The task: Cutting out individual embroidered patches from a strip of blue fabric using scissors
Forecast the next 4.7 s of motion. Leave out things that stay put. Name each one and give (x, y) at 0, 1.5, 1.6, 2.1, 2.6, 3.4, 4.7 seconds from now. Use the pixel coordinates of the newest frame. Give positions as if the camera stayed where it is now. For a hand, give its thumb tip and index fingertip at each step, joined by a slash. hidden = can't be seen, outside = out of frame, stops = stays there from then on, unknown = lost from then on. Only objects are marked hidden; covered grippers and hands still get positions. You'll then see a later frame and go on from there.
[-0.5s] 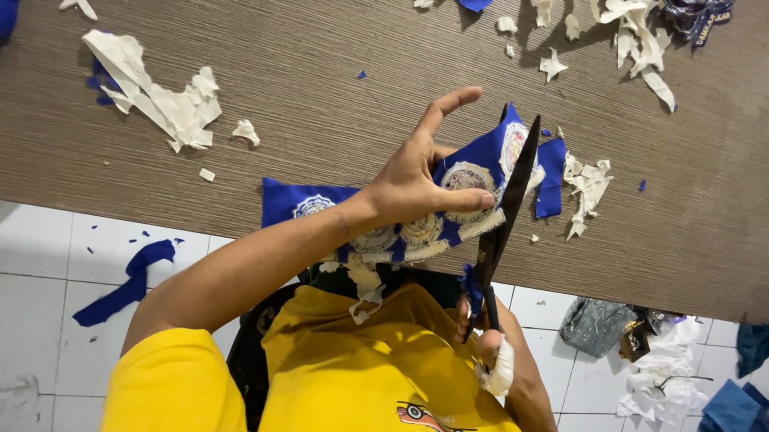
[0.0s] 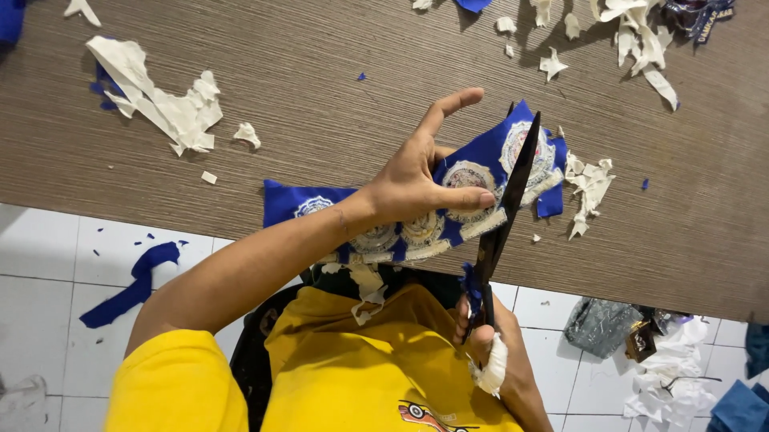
large black scissors: (497, 233) (514, 269) (512, 269) (508, 256) (525, 237) (702, 191) (530, 270)
blue fabric strip with embroidered patches: (417, 216) (391, 228) (390, 227) (386, 229) (395, 225) (460, 205) (433, 177)
left hand: (489, 201)/(480, 92) (487, 221)/(517, 132) (484, 225)/(507, 175) (484, 225)/(513, 167) (490, 202)/(497, 83) (497, 206)/(502, 195) (472, 191)/(499, 110)
right hand: (489, 331)/(459, 317) (557, 356)/(523, 357) (555, 358)/(519, 355) (542, 354)/(512, 351) (535, 345)/(517, 338) (573, 228)/(592, 237) (568, 349)/(546, 348)

